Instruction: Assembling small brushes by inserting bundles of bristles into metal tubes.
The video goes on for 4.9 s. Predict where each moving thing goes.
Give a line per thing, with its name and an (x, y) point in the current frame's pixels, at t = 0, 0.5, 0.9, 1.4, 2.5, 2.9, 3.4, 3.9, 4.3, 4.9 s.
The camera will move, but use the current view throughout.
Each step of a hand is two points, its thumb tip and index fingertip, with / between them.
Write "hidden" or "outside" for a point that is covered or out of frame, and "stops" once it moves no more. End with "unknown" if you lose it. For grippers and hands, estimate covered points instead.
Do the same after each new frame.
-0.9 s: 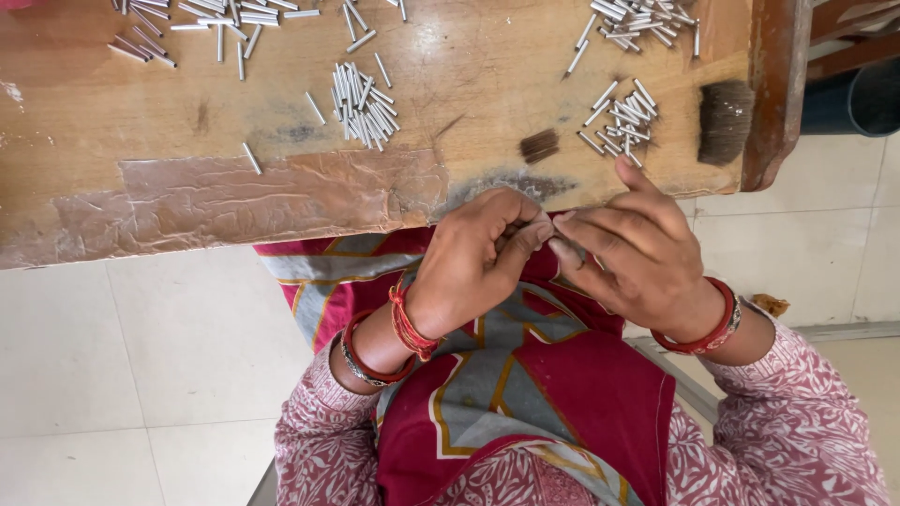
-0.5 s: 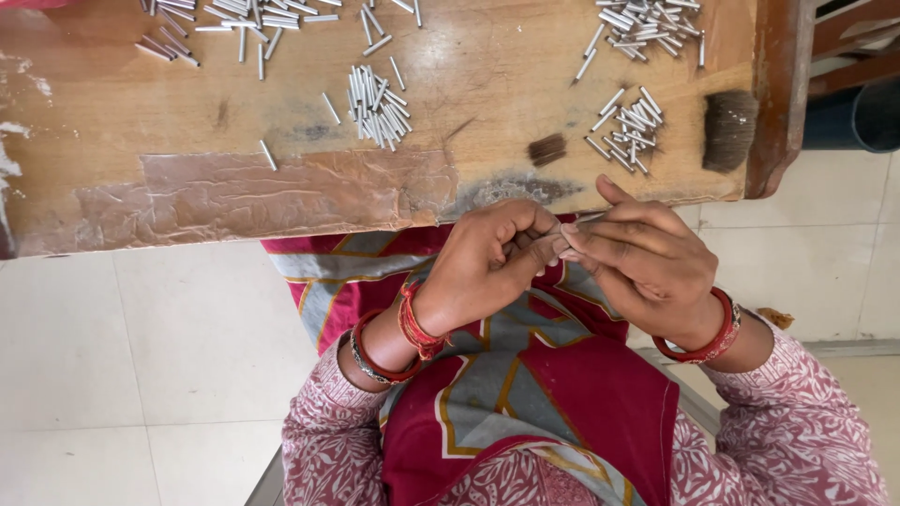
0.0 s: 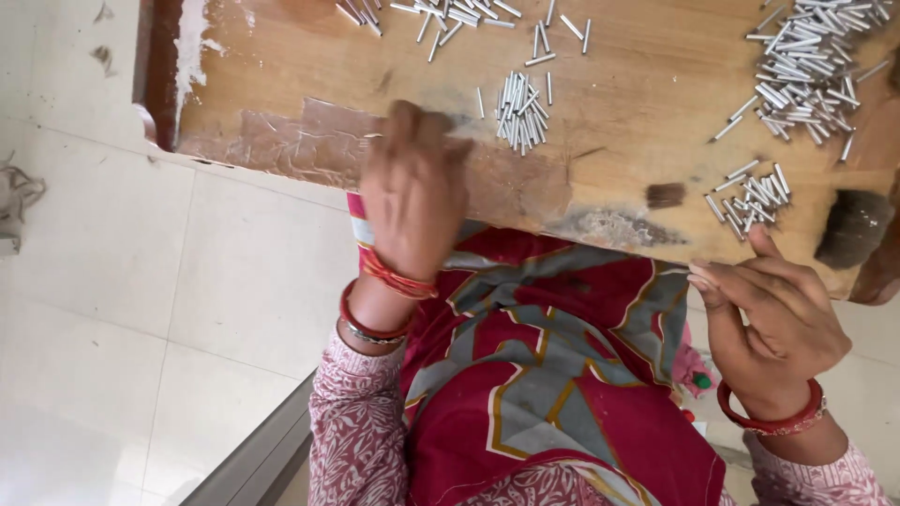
small silver metal tube: (483, 145) (560, 168) (662, 280) (670, 283) (674, 270) (673, 277) (696, 235) hidden hidden hidden
thin tuft of brown bristles: (676, 270) (652, 264) hidden hidden hidden hidden (671, 226) hidden hidden hidden
left hand: (461, 145)/(449, 130) (536, 168)/(531, 149) (641, 260)/(642, 251) (651, 267)/(648, 264) (645, 265)/(642, 247) (642, 270)/(635, 259) (642, 246)/(655, 225) (616, 204)/(634, 187) (633, 242)/(657, 192) (660, 205)/(661, 150)
right hand: (701, 271)/(702, 258) (688, 274)/(683, 256) (677, 289)/(685, 281) (674, 294)/(688, 279) (671, 278)/(682, 253) (676, 287)/(683, 259) (697, 266)/(699, 251) (667, 219)/(665, 198) (660, 265)/(697, 209) (658, 264)/(686, 227)

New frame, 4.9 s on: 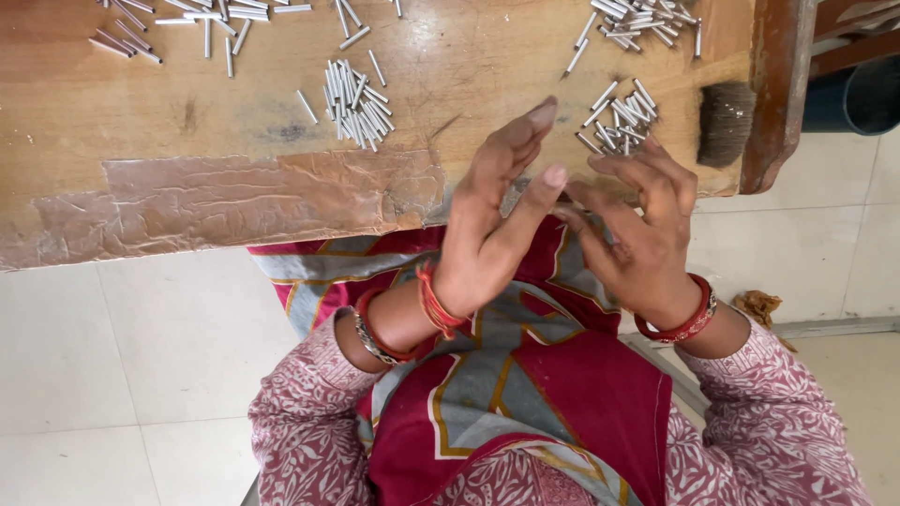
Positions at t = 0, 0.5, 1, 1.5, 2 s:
left hand: (532, 168)/(523, 104) (555, 174)/(556, 155) (547, 153)/(548, 130) (512, 194)/(496, 185) (544, 225)/(536, 217)
right hand: (564, 218)/(577, 174) (572, 206)/(568, 192) (568, 217)/(562, 200) (562, 220)/(560, 204) (562, 237)/(562, 223)

